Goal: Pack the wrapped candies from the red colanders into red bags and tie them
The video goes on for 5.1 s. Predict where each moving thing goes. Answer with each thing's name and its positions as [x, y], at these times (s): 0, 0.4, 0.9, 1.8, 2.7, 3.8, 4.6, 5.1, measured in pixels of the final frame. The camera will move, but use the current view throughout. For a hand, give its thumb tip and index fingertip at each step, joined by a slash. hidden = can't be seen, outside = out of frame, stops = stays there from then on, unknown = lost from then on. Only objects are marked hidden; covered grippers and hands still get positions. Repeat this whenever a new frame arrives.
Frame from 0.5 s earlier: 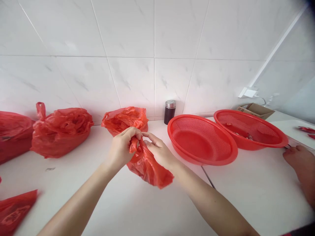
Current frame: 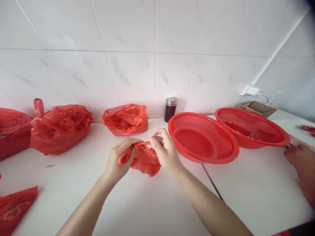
red plastic bag: [144, 159] [138, 169] [142, 172] [144, 171] [140, 175] [150, 181] [141, 186] [135, 180]
left hand: [135, 149]/[141, 143] [116, 149]/[120, 155] [132, 146]/[135, 150] [129, 151]/[133, 157] [127, 151]/[135, 150] [144, 177]/[145, 174] [142, 171]/[143, 170] [127, 157]/[133, 161]
right hand: [151, 140]/[153, 140] [160, 152]/[161, 154] [148, 167]/[148, 159] [155, 163]/[154, 161] [142, 172]/[145, 165] [157, 151]/[152, 156] [152, 160]/[154, 162] [143, 174]/[141, 169]

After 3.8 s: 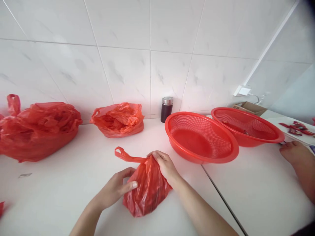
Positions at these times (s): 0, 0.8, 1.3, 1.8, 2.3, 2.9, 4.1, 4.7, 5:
red plastic bag: [147, 187] [136, 194] [129, 186] [127, 188] [134, 185] outside hidden hidden hidden
red plastic bag: hidden hidden hidden hidden hidden hidden hidden [99, 95] [88, 106]
left hand: [139, 183]/[141, 179] [137, 176]/[139, 175] [120, 160]/[126, 164] [113, 157]/[113, 167] [135, 176]/[131, 181] outside unknown
right hand: [153, 152]/[148, 158] [148, 162]/[150, 165] [138, 179]/[135, 174] [144, 176]/[140, 175] [153, 162]/[149, 159] [143, 172]/[143, 171] [137, 176]/[136, 179] [139, 178]/[135, 180] [137, 172]/[132, 166]

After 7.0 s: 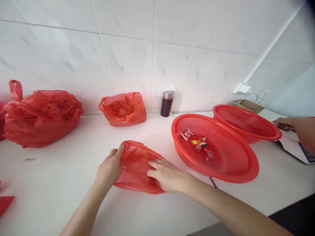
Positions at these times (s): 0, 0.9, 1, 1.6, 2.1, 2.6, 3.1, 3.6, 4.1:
red plastic bag: [138, 168] hidden hidden [162, 182] [166, 182] [163, 182] [163, 178] [158, 178] [158, 177]
bunch of red and yellow wrapped candies: [195, 140] [191, 137] [189, 136] [191, 126] [155, 171] [162, 173] stops
red wrapped candy packet: [210, 157] [210, 157] [210, 157] [210, 157] [210, 157] [210, 157] [200, 156] [190, 155] [181, 143]
right hand: [157, 180]/[150, 178] [196, 150]/[191, 126] [192, 148]/[186, 126] [190, 130]/[187, 123] [152, 182]/[152, 169] [172, 161]/[165, 154] [194, 154]/[192, 151] [197, 153]/[195, 149] [252, 144]/[247, 139]

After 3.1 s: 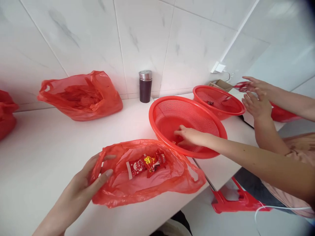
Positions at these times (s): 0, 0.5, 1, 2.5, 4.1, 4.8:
red plastic bag: [145, 174] [141, 173] [140, 173] [143, 174] hidden [70, 188]
red wrapped candy packet: [181, 139] [172, 141] [163, 129] [164, 123] hidden hidden
left hand: [112, 169]/[111, 153] [111, 168]/[108, 154] [101, 167]/[101, 158] [96, 176]/[95, 148] unknown
right hand: [176, 140]/[175, 137] [179, 138]/[177, 135] [226, 122]/[222, 118] [189, 134]/[182, 128] unknown

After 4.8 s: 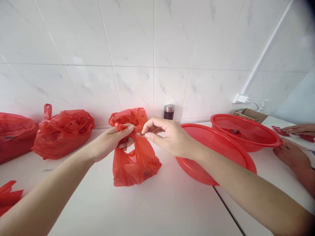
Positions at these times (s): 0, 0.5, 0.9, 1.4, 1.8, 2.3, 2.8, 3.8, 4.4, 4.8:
red plastic bag: [135, 163] [135, 167] [139, 171] [132, 159] [128, 163] [130, 167] [133, 166] [133, 163] [134, 164] [134, 166]
left hand: [135, 126]/[130, 141] [135, 145]/[137, 153] [127, 145]/[138, 138] [94, 157]/[100, 158] [111, 153]/[117, 153] [119, 151]/[122, 153] [119, 152]/[121, 155] [120, 152]/[120, 153] stops
right hand: [148, 133]/[144, 133] [141, 146]/[138, 145] [139, 142]/[134, 143] [162, 134]/[160, 141] [145, 145]/[142, 148] [139, 150]/[139, 153] [148, 148]/[149, 150] [145, 148]/[147, 142] [125, 170]/[126, 160] [148, 151]/[150, 151]

